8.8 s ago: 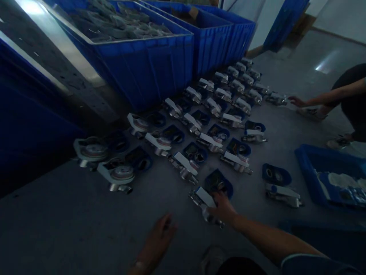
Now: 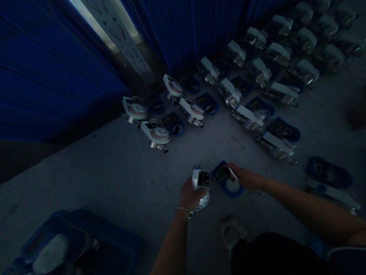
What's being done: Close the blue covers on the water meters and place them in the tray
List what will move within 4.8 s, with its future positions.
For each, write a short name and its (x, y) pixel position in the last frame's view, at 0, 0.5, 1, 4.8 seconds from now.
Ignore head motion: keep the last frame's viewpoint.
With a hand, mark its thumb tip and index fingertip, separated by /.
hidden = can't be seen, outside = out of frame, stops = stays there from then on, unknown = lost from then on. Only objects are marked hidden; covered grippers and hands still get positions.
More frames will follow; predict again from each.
water meter with blue cover: (202, 187) (202, 187) (200, 188) outside
right hand: (232, 176)/(226, 169) (214, 184)/(209, 180) (201, 181)/(200, 183) outside

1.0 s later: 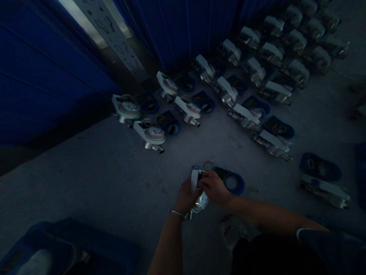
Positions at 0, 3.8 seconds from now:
water meter with blue cover: (200, 189) outside
left hand: (201, 189)/(195, 177) outside
right hand: (201, 182)/(199, 184) outside

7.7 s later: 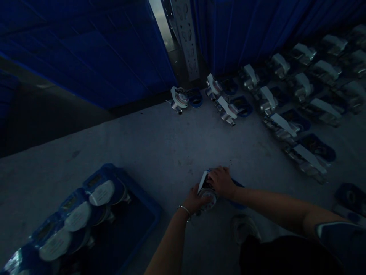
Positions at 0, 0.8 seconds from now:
left hand: (210, 199)/(205, 185) (206, 182)/(202, 170)
right hand: (208, 180)/(208, 178) (232, 195)/(228, 189)

